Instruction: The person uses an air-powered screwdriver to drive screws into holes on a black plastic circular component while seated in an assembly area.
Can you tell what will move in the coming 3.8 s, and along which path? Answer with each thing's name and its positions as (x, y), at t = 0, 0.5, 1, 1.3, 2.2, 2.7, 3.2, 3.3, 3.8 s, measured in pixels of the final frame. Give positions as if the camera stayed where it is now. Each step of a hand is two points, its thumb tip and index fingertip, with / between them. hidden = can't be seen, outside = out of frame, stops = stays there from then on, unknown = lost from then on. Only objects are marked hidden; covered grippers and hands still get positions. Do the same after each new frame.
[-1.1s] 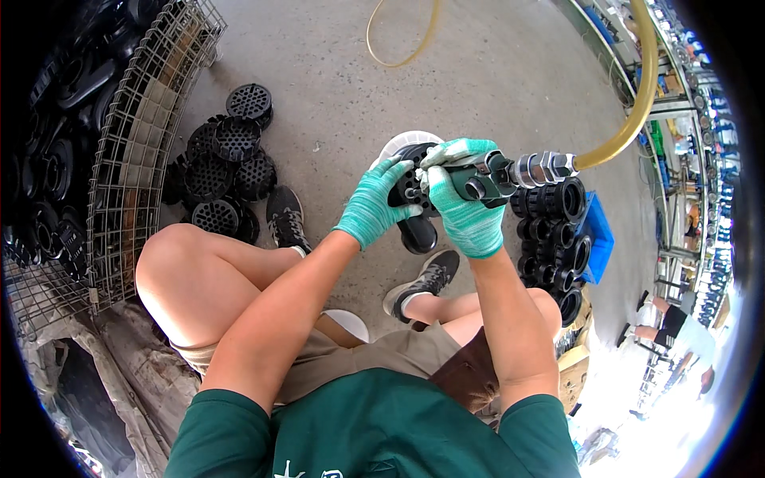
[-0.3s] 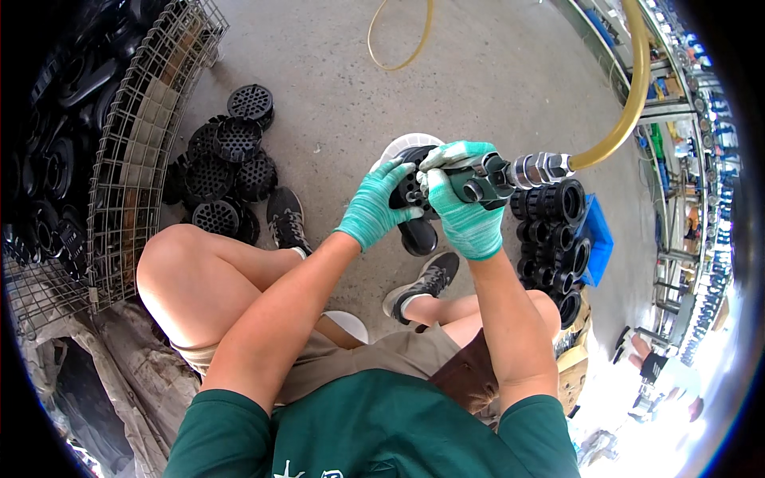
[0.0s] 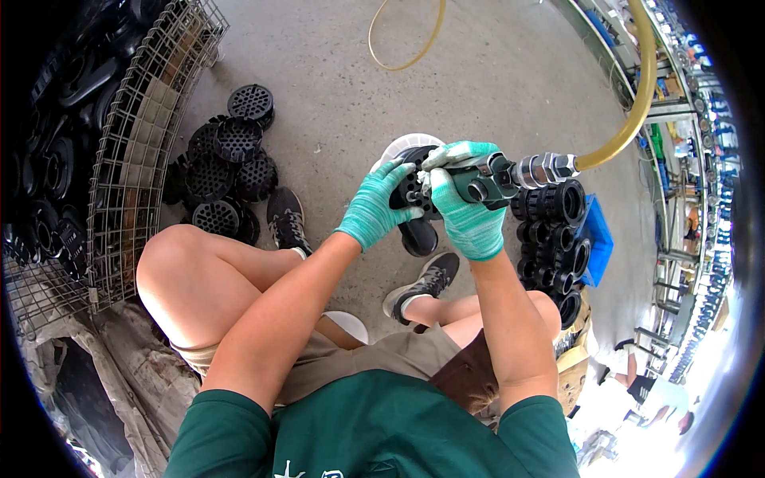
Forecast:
air-powered screwdriver: (491, 179) (488, 178) (484, 178) (483, 178) (527, 131) (511, 135) (553, 158) (553, 180) (538, 192)
left hand: (418, 216)/(413, 165) (416, 215)/(413, 165) (417, 217)/(413, 167) (416, 216)/(413, 173) (408, 202)/(409, 187) stops
right hand: (435, 175)/(452, 156) (437, 174)/(451, 156) (429, 175)/(448, 155) (432, 175)/(448, 155) (487, 115)/(494, 105) (464, 125)/(480, 113) (509, 144)/(527, 127) (517, 162)/(537, 146) (498, 174)/(516, 161)

